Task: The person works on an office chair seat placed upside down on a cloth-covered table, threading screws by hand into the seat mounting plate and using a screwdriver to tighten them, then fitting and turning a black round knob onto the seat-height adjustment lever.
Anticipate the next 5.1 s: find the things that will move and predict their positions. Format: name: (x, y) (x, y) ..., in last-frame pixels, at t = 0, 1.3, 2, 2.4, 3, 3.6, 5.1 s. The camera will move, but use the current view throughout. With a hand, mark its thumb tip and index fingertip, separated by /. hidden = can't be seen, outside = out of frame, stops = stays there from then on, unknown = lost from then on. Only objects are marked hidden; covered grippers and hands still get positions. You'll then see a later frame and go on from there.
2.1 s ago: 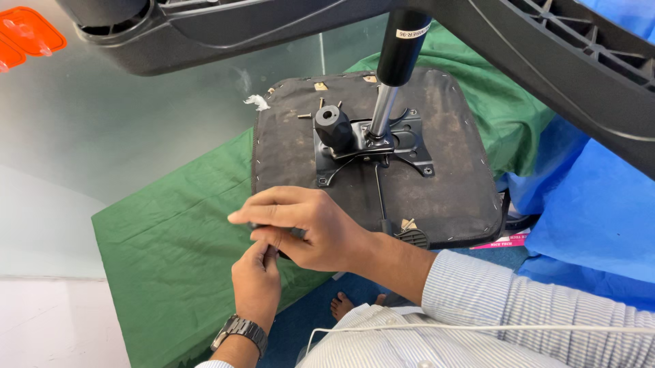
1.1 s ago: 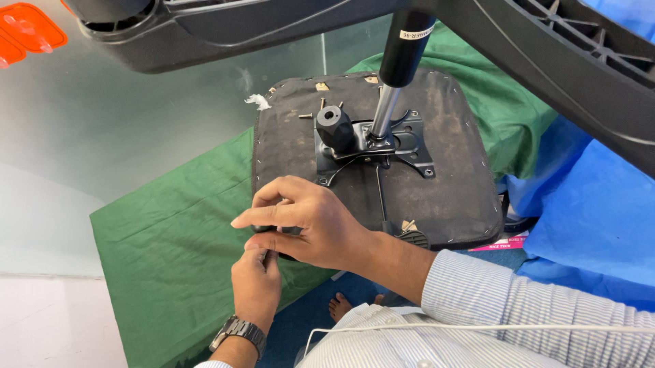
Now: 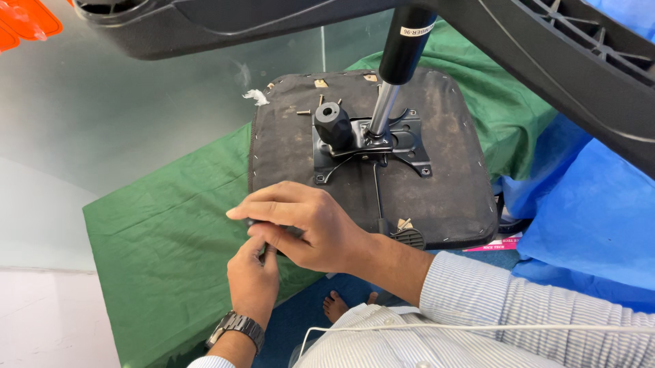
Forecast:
black-handled screwdriver: (256, 224) (264, 220) (268, 222) (266, 234) (267, 225) (261, 215) (265, 217)
right hand: (250, 233)/(230, 215) (269, 227)/(250, 209) (261, 239)/(250, 213) (261, 252)/(243, 227) (257, 246)/(245, 219) (260, 226)/(242, 202) (263, 222)/(247, 198)

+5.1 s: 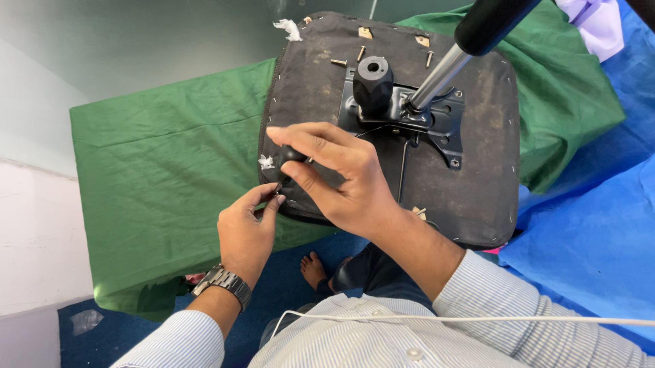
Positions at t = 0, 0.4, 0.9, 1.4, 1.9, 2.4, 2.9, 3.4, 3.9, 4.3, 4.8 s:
black-handled screwdriver: (289, 162) (285, 162) (278, 171) (273, 174) (276, 177) stops
right hand: (284, 167)/(275, 135) (274, 170)/(265, 139) (269, 185)/(263, 150) (255, 188)/(249, 152) (264, 192)/(255, 159) (275, 186)/(263, 153) (286, 177)/(266, 151) (284, 184)/(270, 155) (278, 185)/(264, 153) (282, 182)/(268, 155) (277, 182)/(271, 156)

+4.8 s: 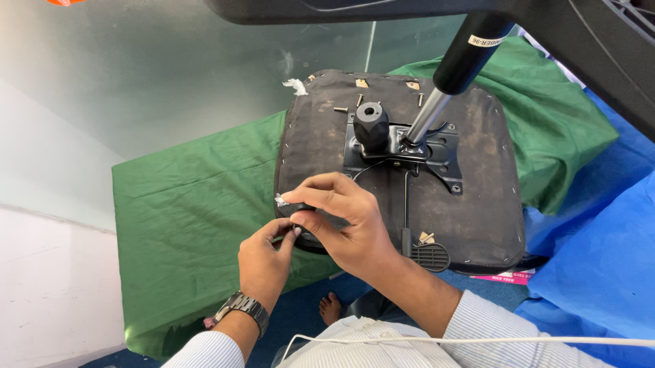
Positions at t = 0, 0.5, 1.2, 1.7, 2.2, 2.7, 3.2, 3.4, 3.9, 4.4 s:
right hand: (294, 216)/(286, 195) (290, 224)/(284, 195) (294, 217)/(286, 194) (292, 222)/(285, 196) (296, 218)/(292, 186) (293, 226)/(284, 196) (303, 216)/(290, 191) (286, 223)/(279, 197) stops

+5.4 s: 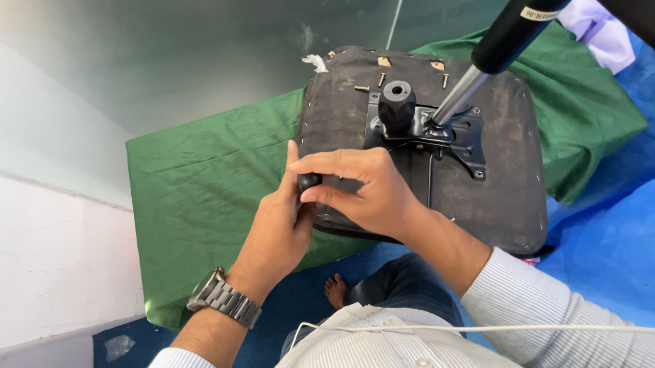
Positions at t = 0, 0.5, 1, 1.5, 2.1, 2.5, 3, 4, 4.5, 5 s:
black-handled screwdriver: (309, 183) (313, 176) (318, 173) (321, 177) (322, 175) (320, 175) (316, 177) (321, 172) (323, 172) (326, 180)
small metal screw: hidden (324, 212) hidden hidden hidden (309, 210) (310, 209) hidden hidden (304, 210)
left hand: (310, 206)/(290, 145) (317, 197)/(279, 129) (317, 194)/(274, 123) (329, 195)/(280, 122) (321, 192)/(286, 121) (334, 201)/(304, 133) (339, 204)/(271, 122) (306, 190)/(288, 125) (317, 193)/(294, 132) (325, 199)/(313, 164)
right hand: (306, 196)/(296, 164) (320, 189)/(299, 156) (316, 191)/(300, 150) (314, 201)/(316, 162) (314, 196)/(305, 159) (313, 200)/(321, 165) (313, 194)/(312, 160) (320, 190)/(309, 147) (312, 198)/(311, 147) (309, 201)/(328, 168)

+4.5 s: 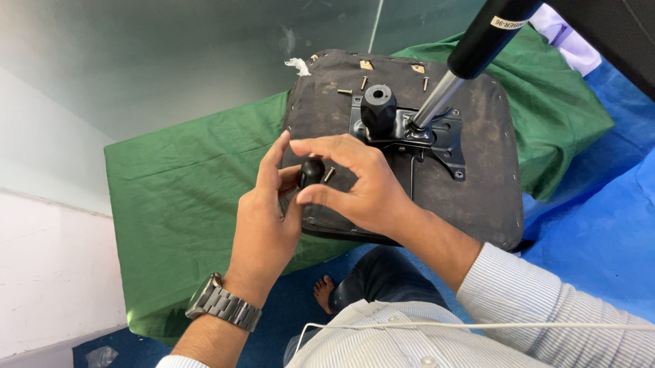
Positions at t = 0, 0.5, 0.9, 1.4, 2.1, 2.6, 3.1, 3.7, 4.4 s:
black-handled screwdriver: (311, 172) (314, 180) (305, 176) (310, 172) (303, 170) (305, 172) (311, 179) (305, 178) (297, 178)
left hand: (305, 193)/(281, 133) (314, 199)/(301, 164) (303, 193)/(299, 155) (304, 193)/(303, 156) (300, 192)/(291, 143) (302, 194)/(300, 158) (311, 199)/(307, 161) (314, 198)/(303, 169) (316, 196)/(295, 155)
right hand: (300, 199)/(298, 147) (298, 201)/(316, 168) (306, 186)/(296, 156) (302, 188)/(297, 145) (309, 180)/(296, 146) (298, 188)/(294, 149) (296, 199)/(317, 163) (296, 201)/(312, 166) (302, 186)/(289, 156)

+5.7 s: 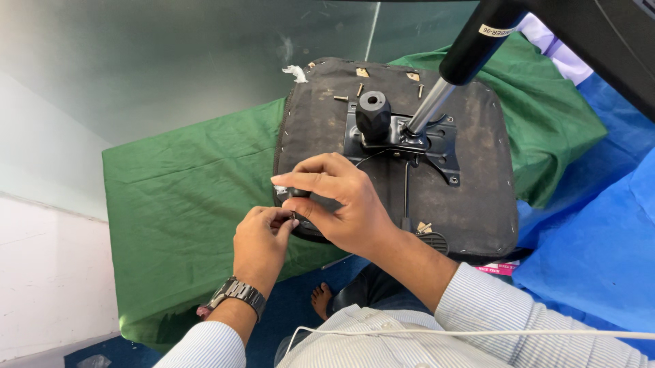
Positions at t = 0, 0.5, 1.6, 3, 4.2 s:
right hand: (289, 204)/(277, 179) (288, 200)/(279, 173) (293, 204)/(280, 177) (296, 201)/(295, 171) (297, 203)/(290, 175)

